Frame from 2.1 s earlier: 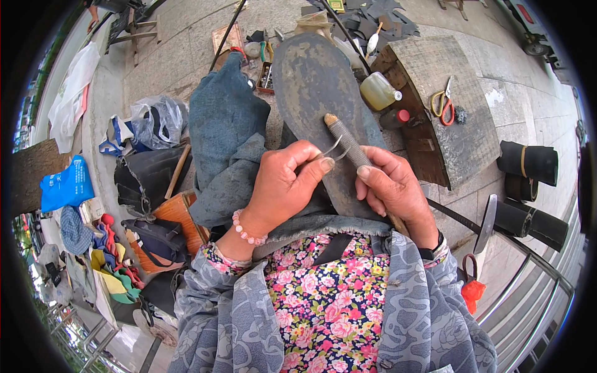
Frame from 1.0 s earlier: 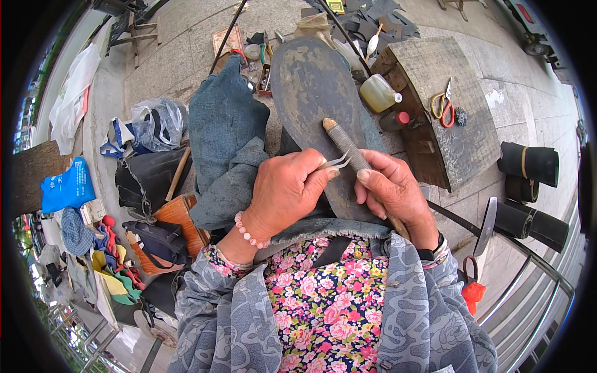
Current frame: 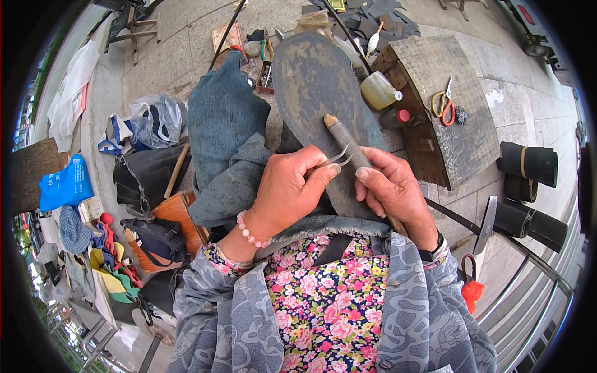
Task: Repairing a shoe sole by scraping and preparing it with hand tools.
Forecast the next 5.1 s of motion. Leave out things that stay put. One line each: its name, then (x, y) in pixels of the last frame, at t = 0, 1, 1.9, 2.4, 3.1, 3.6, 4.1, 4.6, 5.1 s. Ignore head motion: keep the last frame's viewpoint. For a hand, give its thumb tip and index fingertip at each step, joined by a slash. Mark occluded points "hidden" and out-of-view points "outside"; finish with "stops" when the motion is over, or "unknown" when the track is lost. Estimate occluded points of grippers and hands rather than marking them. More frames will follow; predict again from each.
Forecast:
curved metal tweezers: (335, 161) (327, 154) (328, 156) (322, 146) (326, 147) (332, 160) (334, 163) (331, 166) (330, 170)
gray rasp on a wooden stick: (359, 160) (360, 160) (355, 162) (357, 162) (356, 162) (365, 168) (369, 167) (363, 170) (364, 176)
left hand: (332, 169)/(324, 174) (324, 162)/(315, 167) (324, 164)/(316, 169) (321, 151)/(311, 159) (325, 156)/(315, 161) (326, 167)/(318, 170) (326, 172)/(320, 172) (326, 174)/(318, 175) (325, 177)/(317, 180)
right hand: (360, 172)/(349, 157) (365, 169)/(349, 157) (354, 178)/(348, 157) (356, 176)/(349, 157) (355, 176)/(348, 157) (370, 175)/(357, 163) (372, 185)/(369, 155) (366, 187)/(365, 160) (366, 194)/(365, 164)

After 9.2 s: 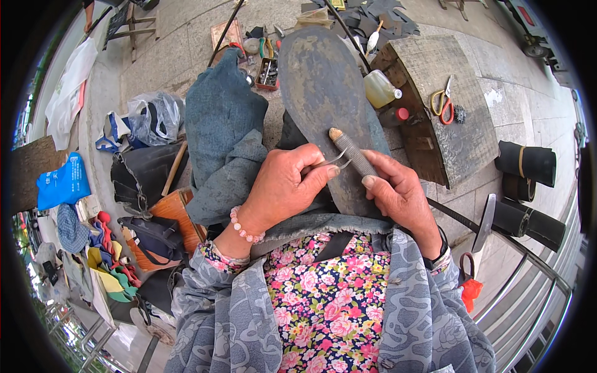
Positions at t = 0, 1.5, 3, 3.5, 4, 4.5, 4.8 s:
curved metal tweezers: (334, 163) (327, 141) (320, 137) (332, 162) stops
left hand: (330, 170)/(316, 175) (328, 149)/(314, 161) (322, 147)/(312, 161) (329, 169)/(316, 174) stops

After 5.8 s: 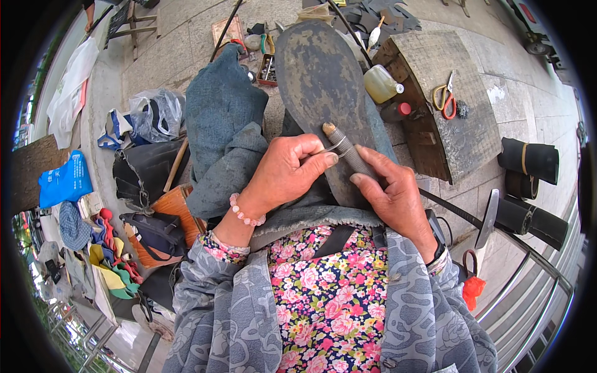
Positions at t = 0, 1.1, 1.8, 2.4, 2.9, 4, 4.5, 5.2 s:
curved metal tweezers: (333, 151) (330, 152) (337, 165) (330, 154) (331, 150) (329, 151) stops
left hand: (331, 159)/(316, 168) (328, 160)/(316, 169) (334, 175)/(320, 177) (327, 160)/(314, 168) (332, 157)/(315, 162) (327, 160)/(315, 167) (327, 158)/(317, 164) (323, 163)/(314, 168)

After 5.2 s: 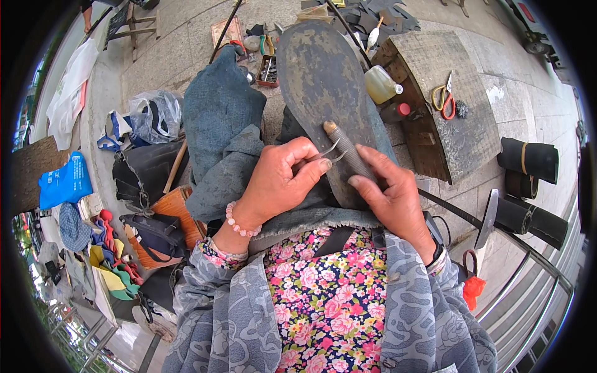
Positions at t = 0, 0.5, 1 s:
right hand: (357, 182)/(360, 149) (367, 175)/(361, 151) (366, 175)/(361, 151)

